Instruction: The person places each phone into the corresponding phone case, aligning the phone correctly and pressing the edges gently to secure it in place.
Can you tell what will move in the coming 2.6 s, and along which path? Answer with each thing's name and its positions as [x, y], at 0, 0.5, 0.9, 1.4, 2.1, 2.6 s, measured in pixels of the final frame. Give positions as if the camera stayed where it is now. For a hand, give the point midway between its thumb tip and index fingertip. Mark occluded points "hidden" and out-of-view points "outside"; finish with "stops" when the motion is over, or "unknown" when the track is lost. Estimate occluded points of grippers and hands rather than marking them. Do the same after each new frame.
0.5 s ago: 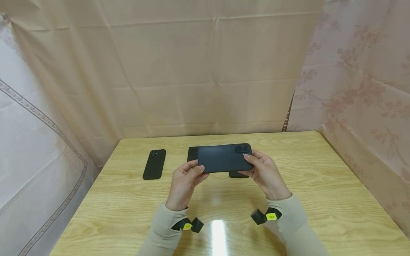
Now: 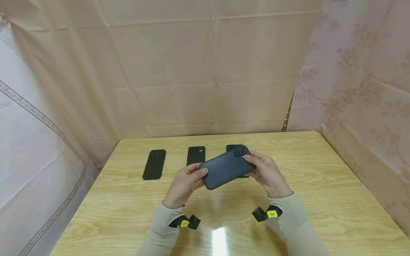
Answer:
black phone in dark case: [227, 167] [225, 182] [226, 182] [219, 168] [217, 160] [227, 157]
left hand: [209, 168] [215, 179] [216, 181] [211, 171] [210, 166] [221, 165]
right hand: [242, 155] [235, 163] [236, 161] [236, 153] [226, 163] [237, 159]

